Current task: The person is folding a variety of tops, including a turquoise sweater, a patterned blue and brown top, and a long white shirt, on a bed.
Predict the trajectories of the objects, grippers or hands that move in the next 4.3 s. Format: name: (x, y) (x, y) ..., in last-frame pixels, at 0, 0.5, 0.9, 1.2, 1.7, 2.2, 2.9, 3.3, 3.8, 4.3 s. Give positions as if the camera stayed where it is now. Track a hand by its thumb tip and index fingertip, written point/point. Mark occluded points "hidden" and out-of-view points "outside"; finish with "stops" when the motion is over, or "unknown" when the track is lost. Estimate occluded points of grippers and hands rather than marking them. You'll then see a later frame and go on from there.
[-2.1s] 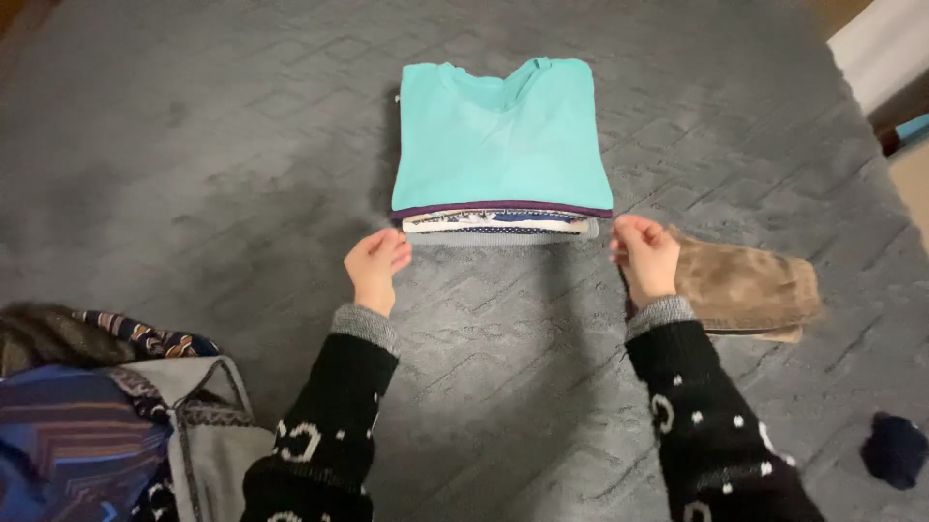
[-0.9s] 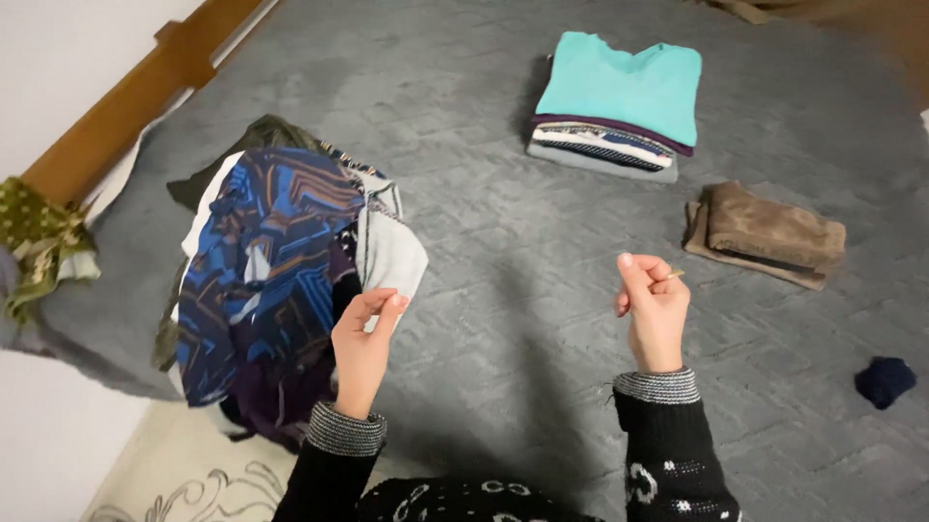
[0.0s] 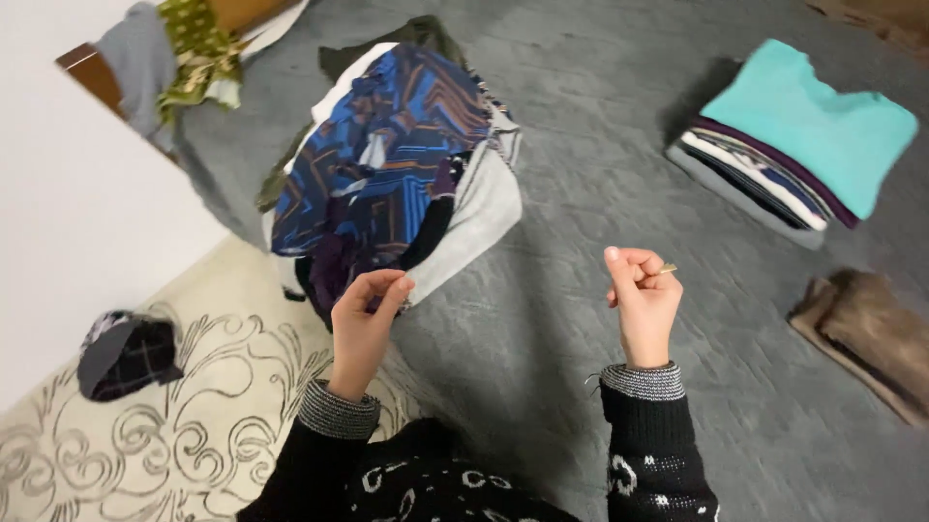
blue and brown geometric-patterned top: (385, 157) (385, 157) (385, 157) (385, 157) (385, 157) (413, 169) (382, 150) (341, 124) (372, 89) (558, 179)
left hand: (404, 282)/(402, 274) (331, 244)/(331, 240) (260, 186)/(261, 184) (230, 179)/(237, 179) (261, 156)/(271, 158) (278, 160)/(288, 162) (333, 89)/(343, 86) outside outside outside
right hand: (612, 252)/(612, 258) (502, 191)/(508, 198) (395, 140)/(406, 140) (378, 124)/(400, 123) (406, 142)/(435, 145) (447, 164)/(457, 169) (381, 164)/(403, 149) (351, 165)/(375, 150) (537, 93)/(534, 71) (751, 237)/(750, 227)

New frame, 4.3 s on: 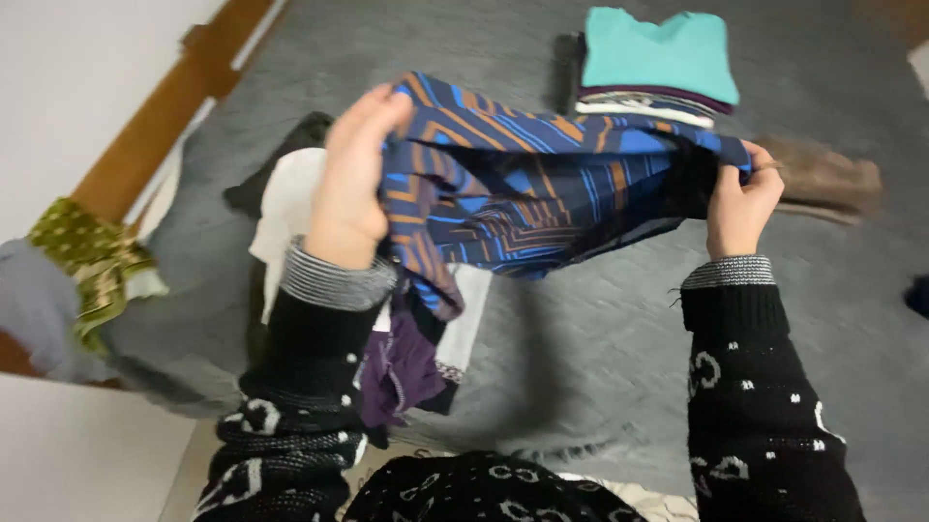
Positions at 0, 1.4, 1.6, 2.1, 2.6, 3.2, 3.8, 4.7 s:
blue and brown geometric-patterned top: (544, 188) (531, 310) (533, 306) (603, 272) (660, 237) (690, 222) (725, 179) (784, 201)
left hand: (404, 101)/(398, 86) (450, 373)/(453, 347) (448, 355)/(451, 340) (481, 230)/(481, 218) (522, 171)/(533, 164) (556, 120)/(563, 115) (565, 69)/(557, 78) (797, 182)/(830, 121)
right hand: (732, 153)/(725, 146) (614, 384)/(606, 359) (613, 358)/(610, 353) (720, 226)/(720, 222) (840, 209)/(838, 188) (890, 166)/(881, 154) outside (900, 54)/(879, 57)

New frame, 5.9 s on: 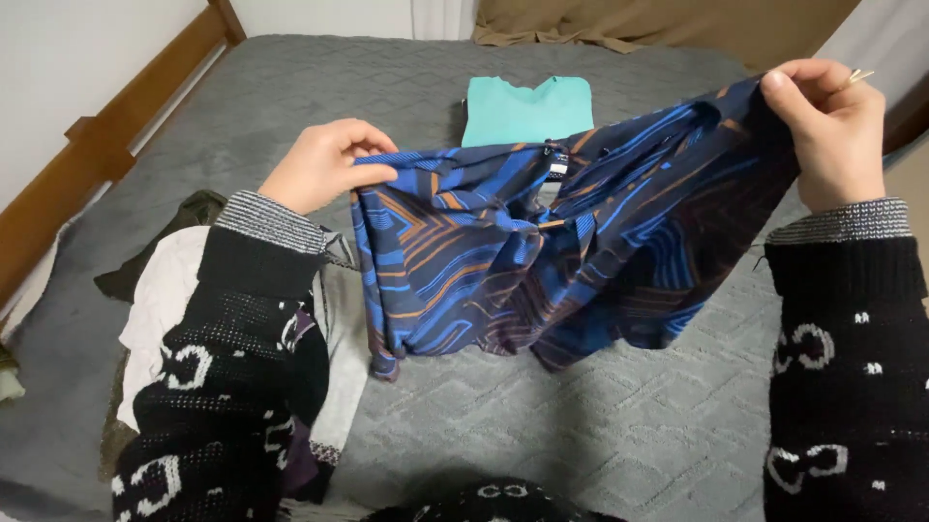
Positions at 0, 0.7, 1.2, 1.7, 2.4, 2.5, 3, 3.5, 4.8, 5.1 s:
blue and brown geometric-patterned top: (552, 254) (560, 252) (550, 256) (552, 252) (533, 237) (533, 238) (527, 239) (533, 239) (535, 96) (525, 167)
left hand: (394, 175)/(393, 157) (424, 173)/(430, 155) (414, 162)/(402, 155) (390, 115)/(391, 114) (374, 103)/(382, 101) (376, 102)/(382, 100) (370, 106)/(374, 105) (393, 112)/(396, 111) unknown
right hand: (767, 76)/(775, 79) (775, 93)/(780, 100) (758, 98)/(761, 103) (747, 119)/(752, 120) (736, 119)/(741, 121) (741, 113)/(743, 117) (721, 141)/(717, 127) (724, 122)/(717, 123) outside (679, 140)/(678, 135)

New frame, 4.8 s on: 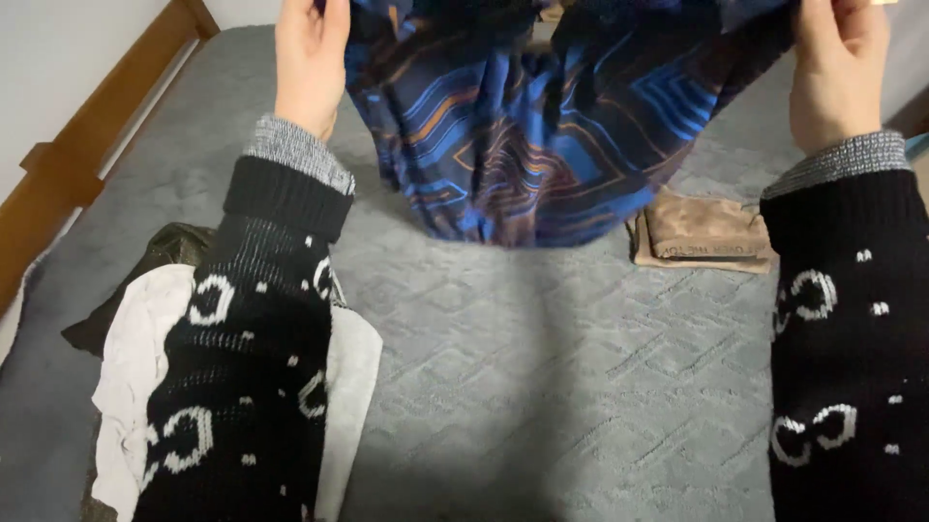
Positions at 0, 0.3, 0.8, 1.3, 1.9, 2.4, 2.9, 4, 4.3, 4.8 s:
blue and brown geometric-patterned top: (537, 116) (528, 204) (503, 314) (505, 319) (533, 157) (533, 257) (515, 353) (521, 360) (521, 360) (508, 329)
right hand: outside (719, 187)/(718, 181) (643, 415)/(639, 405) (641, 418)/(638, 411) (757, 91)/(757, 85) (724, 306)/(719, 299) (667, 481)/(661, 468) (583, 449)/(586, 446) (497, 339)/(498, 338) (431, 248)/(432, 248)

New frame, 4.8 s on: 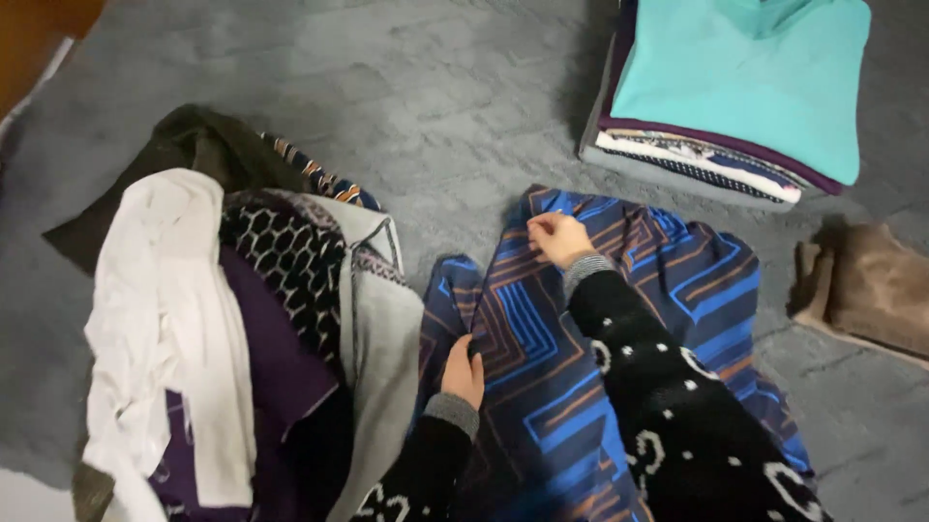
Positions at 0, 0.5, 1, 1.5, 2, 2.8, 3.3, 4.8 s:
blue and brown geometric-patterned top: (602, 370) (608, 359) (596, 359) (612, 367) (616, 364) (624, 370) (627, 412) (617, 408)
left hand: (477, 355)/(470, 337) (491, 425)/(466, 424) (451, 414)/(433, 423) (512, 433)/(507, 439) (543, 441)/(533, 438) (555, 444)/(551, 402) (546, 481)/(547, 449) outside
right hand: (529, 230)/(528, 227) (517, 214)/(543, 210) (532, 188)/(538, 189) (561, 190)/(563, 191) (591, 207)/(593, 208) (543, 235)/(557, 205) (623, 366)/(628, 340) (872, 488)/(870, 483)

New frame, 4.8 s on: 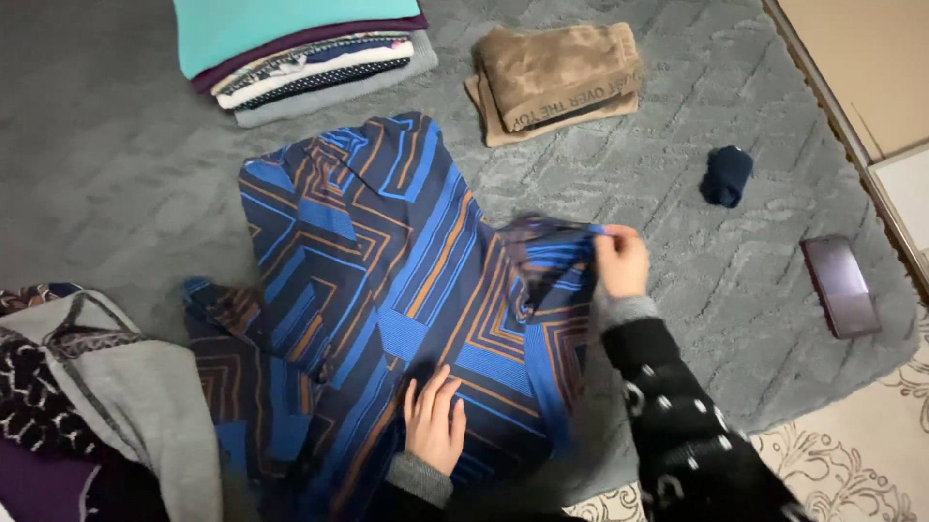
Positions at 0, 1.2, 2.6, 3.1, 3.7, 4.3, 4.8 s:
blue and brown geometric-patterned top: (399, 312) (383, 299) (356, 278) (356, 279) (351, 281) (353, 278) (365, 293)
left hand: (459, 401)/(460, 381) (450, 191)/(419, 157) (355, 115)/(357, 108) (388, 121)/(382, 125) (379, 101)/(380, 122) (420, 175)/(406, 144) (383, 200)/(374, 178)
right hand: (602, 236)/(604, 233) (513, 319)/(543, 336) (391, 368)/(405, 363) (393, 369)/(407, 358) (391, 368)/(405, 357) (398, 373)/(414, 367) (400, 369)/(413, 354)

